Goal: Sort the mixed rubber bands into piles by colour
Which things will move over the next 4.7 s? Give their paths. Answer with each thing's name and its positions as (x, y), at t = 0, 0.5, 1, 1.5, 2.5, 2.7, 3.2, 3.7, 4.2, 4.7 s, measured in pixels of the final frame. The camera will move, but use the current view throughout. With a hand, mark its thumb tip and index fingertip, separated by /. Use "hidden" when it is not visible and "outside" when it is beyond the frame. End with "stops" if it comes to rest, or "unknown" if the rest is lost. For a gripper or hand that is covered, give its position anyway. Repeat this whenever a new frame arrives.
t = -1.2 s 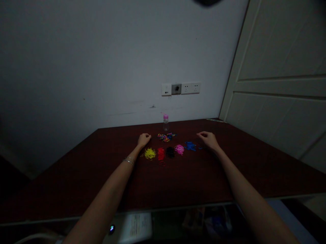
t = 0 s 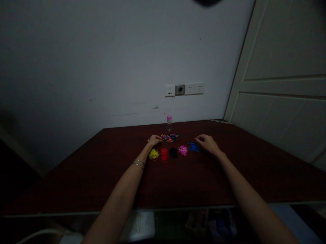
black rubber band: hidden hidden (162, 138) (158, 130) (172, 148) (172, 149) hidden hidden hidden hidden
left hand: (163, 141)/(162, 140) (162, 141)/(162, 140) (161, 139)/(161, 139) (158, 130)/(158, 130) (171, 148)/(173, 148) (170, 147)/(172, 147) (156, 137)/(157, 138) (150, 139)/(150, 139) stops
right hand: (196, 139)/(196, 140) (196, 139)/(196, 140) (196, 139)/(196, 140) (196, 140)/(196, 141) (197, 140)/(196, 141) (197, 140)/(196, 141) (196, 141)/(196, 141) (197, 141)/(196, 140) (191, 136)/(189, 135) (178, 140)/(177, 140)

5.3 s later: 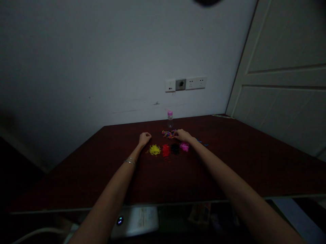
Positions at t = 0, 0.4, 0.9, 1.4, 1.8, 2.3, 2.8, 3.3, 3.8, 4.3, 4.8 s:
yellow rubber band: hidden hidden hidden (174, 135) (174, 129) (183, 122) (158, 140) hidden hidden hidden hidden
left hand: (150, 137)/(152, 137) (150, 137)/(151, 137) (150, 137)/(151, 137) (150, 137)/(151, 137) (150, 137)/(151, 137) (150, 137)/(151, 136) (150, 137)/(151, 137) (150, 137)/(151, 137) (150, 136)/(151, 137) (161, 137)/(161, 137) (164, 136)/(163, 137)
right hand: (174, 137)/(173, 137) (175, 137)/(174, 137) (176, 136)/(175, 137) (175, 137)/(175, 137) (176, 129)/(176, 130) (181, 123)/(182, 126) (162, 139)/(160, 140) (161, 139)/(158, 138) (196, 132)/(193, 130) (202, 133)/(199, 132) (201, 135)/(198, 133)

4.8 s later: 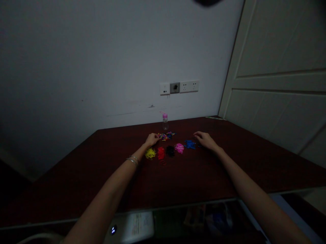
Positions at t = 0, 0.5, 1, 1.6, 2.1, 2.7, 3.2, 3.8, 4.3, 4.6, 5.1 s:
pink rubber band: (159, 137) (159, 135) (165, 130) (179, 145) hidden hidden hidden hidden hidden hidden hidden
yellow rubber band: hidden hidden hidden hidden hidden hidden hidden hidden (164, 139) (164, 134) (158, 135)
left hand: (159, 139)/(159, 140) (157, 134)/(158, 135) (163, 131)/(164, 131) (178, 145)/(178, 146) (170, 139)/(171, 139) (148, 139)/(150, 138) stops
right hand: (196, 136)/(193, 135) (196, 137)/(193, 136) (196, 137)/(193, 136) (195, 138)/(193, 137) (195, 138)/(193, 137) (194, 138)/(192, 137) (175, 136)/(173, 135) (165, 140)/(164, 142) (166, 140)/(164, 140) (166, 136)/(164, 135) (162, 136)/(159, 134)

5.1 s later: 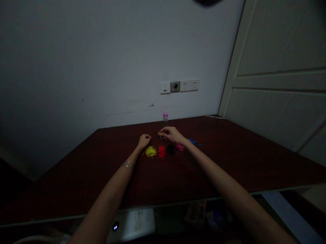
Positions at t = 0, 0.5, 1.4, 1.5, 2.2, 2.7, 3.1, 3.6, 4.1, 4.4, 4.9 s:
yellow rubber band: (159, 134) (150, 146) hidden hidden hidden hidden hidden hidden hidden hidden hidden
left hand: (149, 139)/(152, 139) (150, 140)/(152, 139) (150, 139)/(152, 139) (150, 139)/(152, 138) (159, 135)/(158, 136) (158, 137)/(158, 137) (157, 138)/(157, 138) (156, 138)/(157, 138) (153, 132)/(154, 134) (154, 133)/(153, 133) (160, 133)/(157, 132)
right hand: (163, 135)/(160, 133) (154, 146)/(149, 146) (198, 130)/(196, 129) (203, 132)/(201, 131) (207, 135)/(205, 133) stops

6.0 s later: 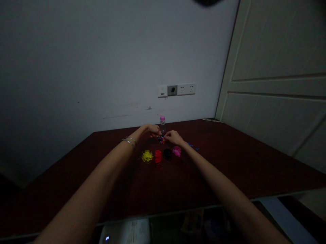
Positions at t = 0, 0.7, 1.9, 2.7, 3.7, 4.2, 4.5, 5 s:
black rubber band: (161, 135) (162, 135) (165, 146) (166, 148) hidden hidden hidden hidden
left hand: (160, 137)/(158, 137) (161, 136)/(157, 136) (163, 147)/(164, 148) (163, 148)/(165, 149) (150, 135)/(150, 134) unknown
right hand: (165, 138)/(165, 139) (175, 136)/(174, 134) (184, 137)/(184, 136) (184, 138)/(184, 136) (176, 141)/(176, 141) (166, 146)/(168, 145) (167, 145)/(168, 145) (170, 140)/(170, 141)

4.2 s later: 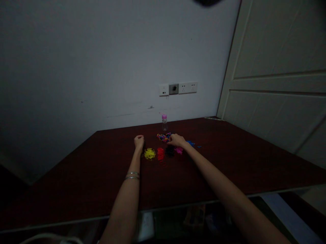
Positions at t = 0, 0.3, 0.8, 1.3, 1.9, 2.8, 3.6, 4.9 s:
blue rubber band: (168, 143) (168, 142) (170, 138) (187, 139) (190, 142) hidden hidden hidden
yellow rubber band: hidden hidden hidden hidden hidden (160, 139) (161, 132) hidden
right hand: (168, 144)/(170, 143) (169, 143)/(170, 143) (172, 138)/(172, 139) (188, 137)/(187, 137) (192, 142)/(191, 141) stops

